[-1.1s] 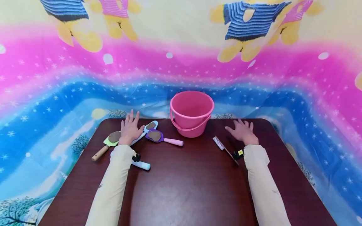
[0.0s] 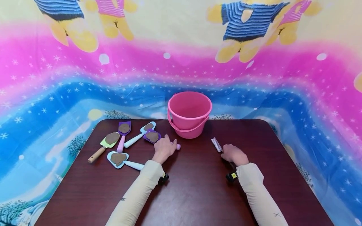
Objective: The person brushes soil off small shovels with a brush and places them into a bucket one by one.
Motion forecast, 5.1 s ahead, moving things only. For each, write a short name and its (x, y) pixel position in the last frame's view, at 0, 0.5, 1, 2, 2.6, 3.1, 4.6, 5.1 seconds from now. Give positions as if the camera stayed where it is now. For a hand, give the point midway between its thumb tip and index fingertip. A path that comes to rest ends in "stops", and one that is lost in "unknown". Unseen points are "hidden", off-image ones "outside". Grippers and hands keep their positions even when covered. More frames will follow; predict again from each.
purple shovel with pink handle: (158, 139) (157, 139) (153, 139) (154, 137) (169, 149) (176, 149) (178, 141) (176, 139)
mauve cleaning brush: (221, 149) (220, 146) (216, 148) (210, 147) (199, 144) (191, 144) (187, 146) (188, 143)
flat brown soil clump: (152, 136) (155, 134) (154, 134) (156, 132) (174, 145) (182, 146) (188, 135) (188, 133)
left hand: (173, 141) (165, 147) (156, 152) (152, 146) (164, 158) (173, 156) (176, 148) (175, 146)
right hand: (226, 157) (226, 152) (220, 152) (214, 151) (204, 150) (197, 152) (190, 155) (192, 155)

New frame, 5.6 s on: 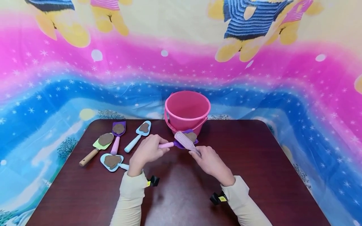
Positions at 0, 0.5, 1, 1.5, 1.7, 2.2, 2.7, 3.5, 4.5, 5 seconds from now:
mauve cleaning brush: (188, 144) (191, 142) (199, 138) (202, 135) (197, 136) (187, 142) (183, 146) (197, 139) (196, 138) (185, 144)
flat brown soil clump: (192, 136) (194, 135) (212, 134) (230, 133) stops
right hand: (193, 157) (196, 155) (203, 151) (206, 148) (202, 150) (192, 156) (187, 159) (201, 151) (201, 151) (190, 157)

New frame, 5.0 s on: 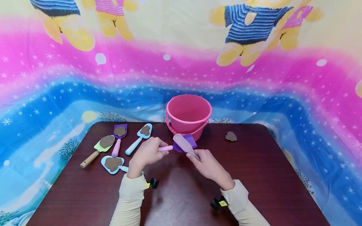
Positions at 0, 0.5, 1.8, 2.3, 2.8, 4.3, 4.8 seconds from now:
mauve cleaning brush: (186, 146) (185, 148) (193, 143) (199, 140) (200, 140) (198, 137) (197, 138)
right hand: (191, 160) (188, 161) (197, 157) (203, 154) (205, 154) (203, 152) (201, 152)

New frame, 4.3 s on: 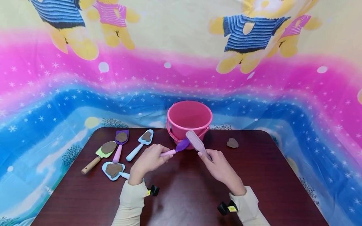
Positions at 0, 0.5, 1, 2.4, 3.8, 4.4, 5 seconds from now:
mauve cleaning brush: (198, 144) (197, 144) (196, 145) (190, 149) (198, 144) (195, 145) (189, 150)
right hand: (203, 159) (201, 158) (199, 158) (193, 163) (202, 159) (198, 160) (193, 164)

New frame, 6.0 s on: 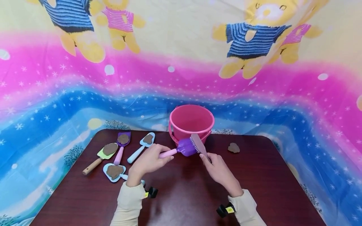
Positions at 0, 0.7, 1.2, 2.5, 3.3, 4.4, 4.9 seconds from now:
mauve cleaning brush: (200, 146) (200, 147) (194, 150) (201, 147) (192, 151) (192, 151) (194, 149)
right hand: (204, 161) (204, 163) (198, 166) (205, 162) (195, 166) stops

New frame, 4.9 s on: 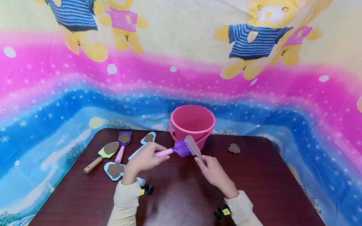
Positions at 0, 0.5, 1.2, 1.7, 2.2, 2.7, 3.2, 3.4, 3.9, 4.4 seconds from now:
purple shovel with pink handle: (175, 149) (173, 148) (169, 144) (172, 138) (176, 134) (184, 127) (187, 125) (188, 126) (184, 123) (179, 123)
mauve cleaning brush: (195, 149) (199, 148) (198, 151) (196, 155) (198, 157) (200, 160) stops
left hand: (171, 157) (167, 154) (164, 151) (167, 147) (174, 142) (181, 135) (184, 131) (185, 130) (183, 126) (184, 124)
right hand: (198, 164) (201, 162) (201, 164) (201, 168) (205, 170) (208, 172) stops

